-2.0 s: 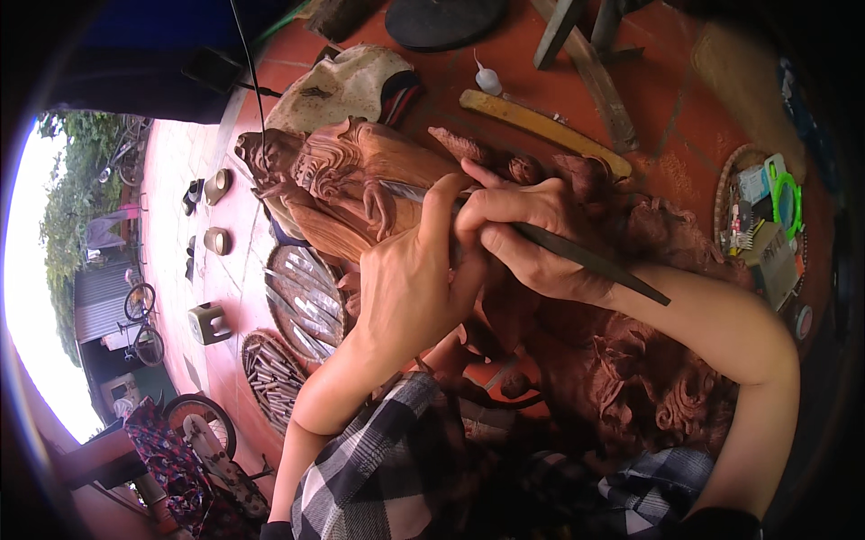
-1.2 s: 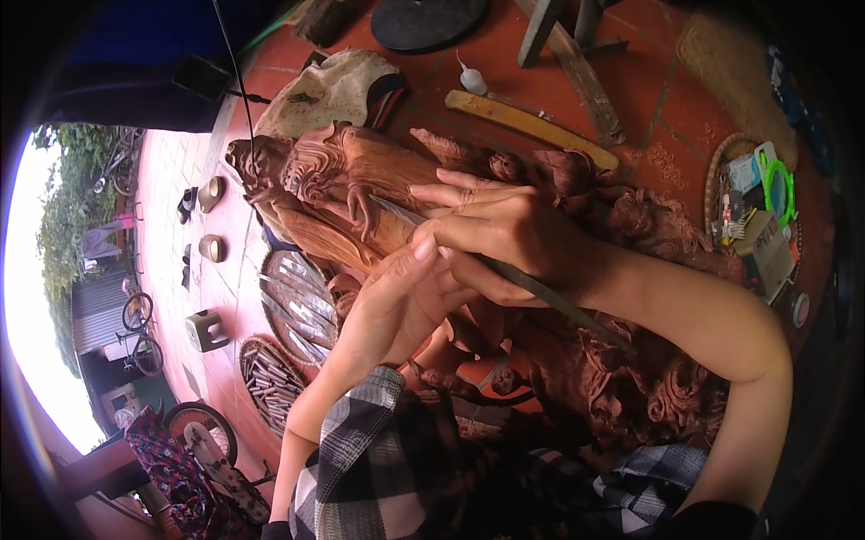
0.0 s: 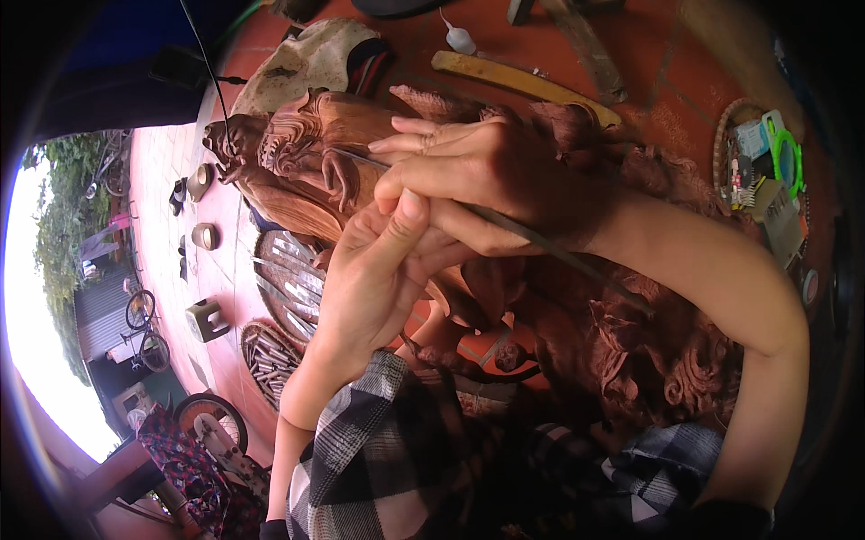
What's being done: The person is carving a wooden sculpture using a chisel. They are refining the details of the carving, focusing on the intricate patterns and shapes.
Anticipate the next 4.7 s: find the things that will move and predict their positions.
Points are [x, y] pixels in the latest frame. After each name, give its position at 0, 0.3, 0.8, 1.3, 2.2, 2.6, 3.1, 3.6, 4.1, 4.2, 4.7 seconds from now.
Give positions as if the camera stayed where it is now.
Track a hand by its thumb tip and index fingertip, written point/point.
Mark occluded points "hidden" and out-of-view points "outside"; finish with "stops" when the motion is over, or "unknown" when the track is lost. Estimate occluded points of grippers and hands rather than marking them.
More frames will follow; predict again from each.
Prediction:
long flat steel chisel: [480, 213] [482, 211] [496, 217] [486, 258] [474, 269] [455, 273] [445, 279] [435, 288] [473, 86] [515, 93] [410, 95]
left hand: [406, 198]/[459, 181] [398, 187]/[464, 191] [402, 189]/[461, 192] [392, 221]/[459, 203] [395, 254]/[443, 224] [386, 272]/[417, 217] [404, 276]/[434, 252] [382, 286]/[427, 254] [394, 293]/[388, 284] [395, 293]/[382, 291] [344, 233]/[384, 250]
right hand: [421, 207]/[396, 203] [423, 210]/[399, 203] [426, 209]/[394, 202] [429, 244]/[404, 232] [436, 262]/[392, 234] [418, 282]/[404, 240] [412, 282]/[404, 243] [404, 283]/[393, 240] [415, 141]/[398, 133] [404, 135]/[409, 145] [261, 130]/[284, 126]

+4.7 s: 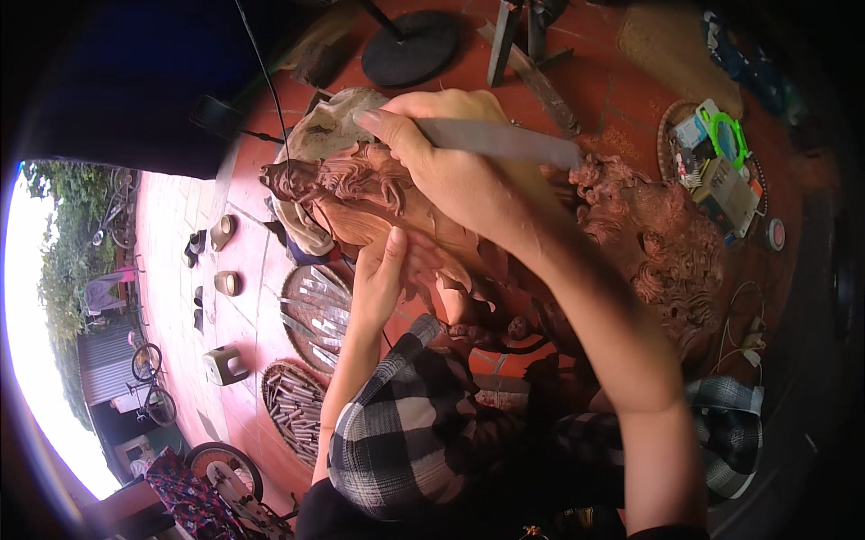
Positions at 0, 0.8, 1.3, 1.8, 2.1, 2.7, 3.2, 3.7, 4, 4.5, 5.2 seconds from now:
long flat steel chisel: [466, 136] [491, 267] [483, 263] [475, 260] [465, 263] [480, 275] [483, 262] [488, 271] [465, 273] [450, 285] [456, 286]
left hand: [405, 231]/[429, 249] [424, 228]/[452, 219] [427, 221]/[450, 221] [421, 222]/[444, 211] [438, 218]/[462, 214] [440, 224]/[459, 228] [436, 209]/[456, 216] [442, 229]/[461, 225] [428, 230]/[454, 218] [421, 233]/[442, 231] [434, 247]/[444, 241]
right hand: [392, 146]/[398, 147] [462, 239]/[458, 210] [461, 256]/[466, 220] [465, 239]/[456, 213] [450, 253]/[455, 226] [469, 252]/[459, 229] [466, 237]/[461, 214] [475, 250]/[462, 227] [450, 257]/[454, 231] [445, 276]/[446, 243] [445, 283]/[452, 250]

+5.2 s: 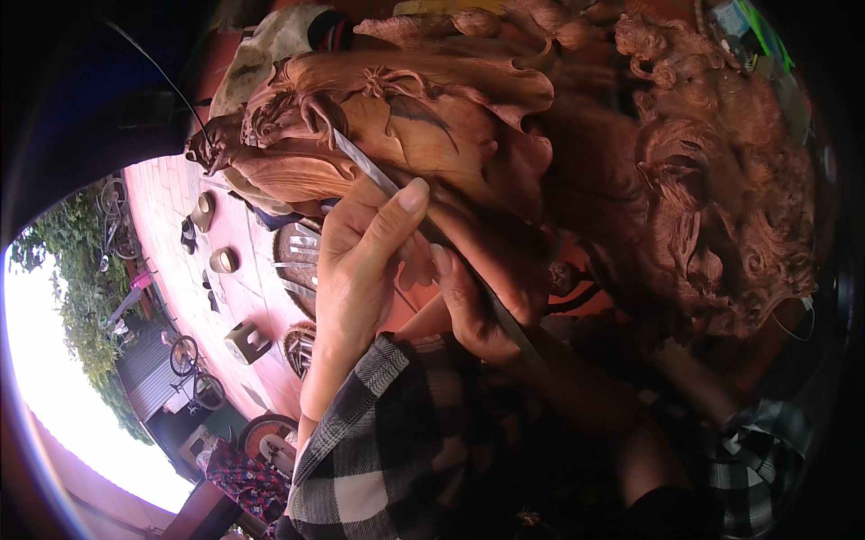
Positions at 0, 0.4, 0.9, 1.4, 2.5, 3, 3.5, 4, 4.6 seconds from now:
long flat steel chisel: [446, 243] [443, 240] [435, 256] [411, 232] [409, 288] [407, 287] [397, 296] [397, 299] [409, 257]
left hand: [397, 187]/[416, 169] [400, 171]/[414, 194] [394, 185]/[415, 192] [361, 160]/[397, 151] [334, 199]/[376, 170] [336, 194]/[383, 171] [321, 196]/[379, 160] [320, 197]/[372, 160] [342, 182]/[395, 154]
right hand: [426, 244]/[423, 189] [423, 248]/[420, 190] [446, 262]/[428, 200] [401, 231]/[398, 178] [405, 266]/[385, 206] [406, 259]/[384, 202] [395, 264]/[363, 210] [382, 261]/[350, 215] [395, 239]/[379, 195]

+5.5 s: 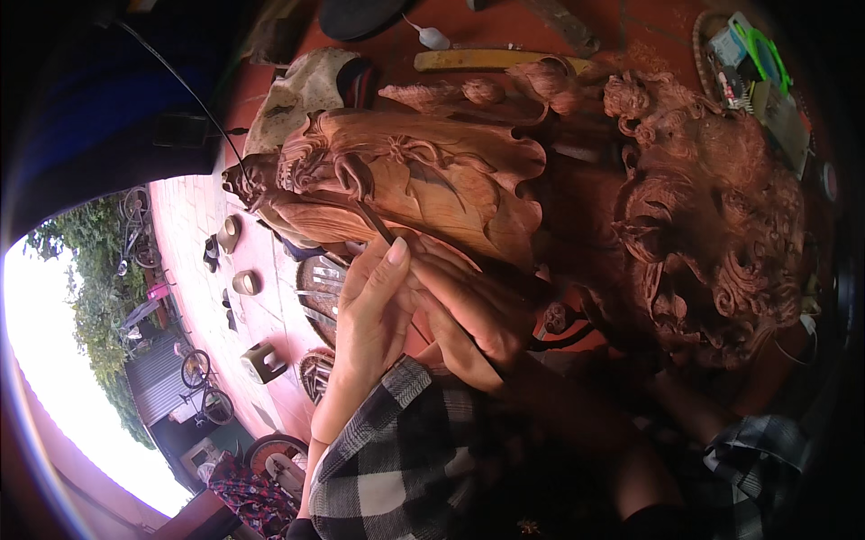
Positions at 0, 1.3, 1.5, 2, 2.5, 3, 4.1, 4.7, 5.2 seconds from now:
long flat steel chisel: [439, 300] [440, 295] [431, 301] [422, 299] [413, 314] [410, 322] [450, 251] [445, 249] [475, 236]
left hand: [385, 227]/[411, 219] [404, 228]/[422, 230] [378, 235]/[399, 224] [362, 240]/[386, 218] [355, 229]/[388, 210] [340, 236]/[369, 203] [391, 231]/[405, 189] [399, 228]/[413, 186] [398, 215]/[417, 174]
right hand: [420, 284]/[416, 246] [423, 286]/[423, 241] [419, 289]/[420, 244] [412, 282]/[421, 243] [402, 285]/[408, 223] [393, 299]/[388, 227] [413, 228]/[402, 194] [417, 225]/[403, 194] [417, 209]/[405, 175]

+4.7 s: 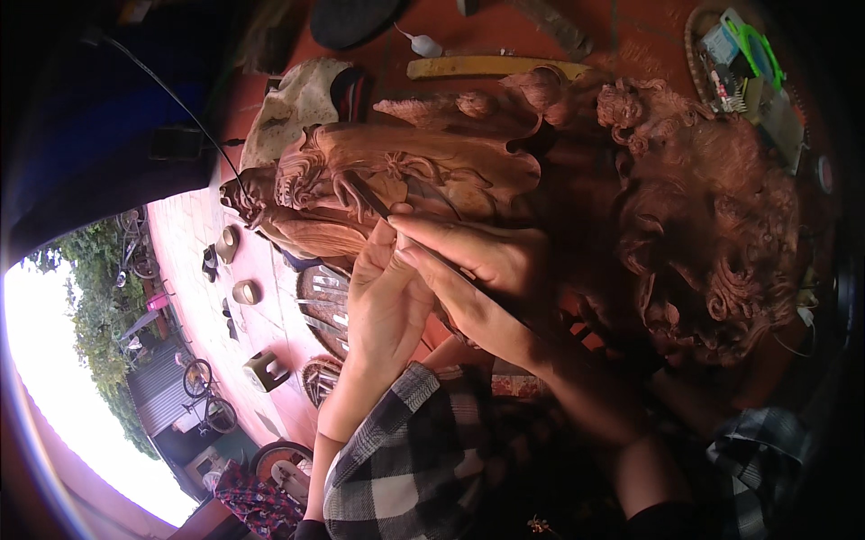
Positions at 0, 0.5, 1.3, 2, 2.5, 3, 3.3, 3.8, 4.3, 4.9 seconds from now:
long flat steel chisel: [446, 262] [475, 249] [486, 244] [498, 244] [490, 208] [497, 288] [483, 310] [434, 304] [444, 303] [450, 302]
left hand: [400, 242]/[413, 200] [399, 230]/[416, 189] [519, 285]/[506, 179] [533, 268]/[511, 184] [523, 237]/[509, 167] [532, 321]/[533, 239] [522, 373]/[546, 296] [383, 271]/[417, 262] [442, 281]/[443, 301] [438, 276]/[444, 296]
right hand: [419, 240]/[404, 210] [418, 224]/[405, 192] [393, 211]/[386, 189] [399, 202]/[394, 174] [399, 180]/[396, 148] [426, 235]/[425, 190] [423, 267]/[427, 220] [411, 274]/[409, 226] [414, 278]/[409, 237] [417, 283]/[412, 235]

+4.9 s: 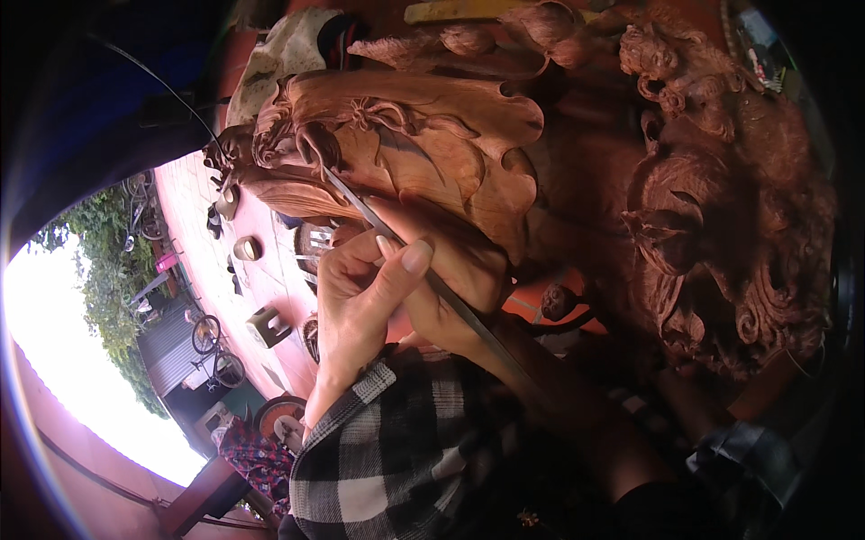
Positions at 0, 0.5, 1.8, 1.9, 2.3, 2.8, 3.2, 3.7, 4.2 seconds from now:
long flat steel chisel: [426, 273] [415, 262] [404, 276] [401, 289] [394, 328] [673, 300] [358, 237] [358, 319] [356, 301]
left hand: [411, 242]/[420, 265] [401, 228]/[417, 253] [378, 267]/[413, 252] [367, 271]/[404, 259] [355, 300]/[396, 294] [447, 320]/[447, 297] [391, 287]/[333, 247] [364, 313]/[361, 318] [369, 238]/[368, 245]
right hand: [389, 249]/[381, 193] [392, 243]/[381, 185] [383, 255]/[360, 207] [383, 260]/[360, 210] [373, 283]/[345, 241] [700, 353]/[672, 221] [332, 319]/[268, 272] [571, 419]/[491, 329] [620, 453]/[587, 365]

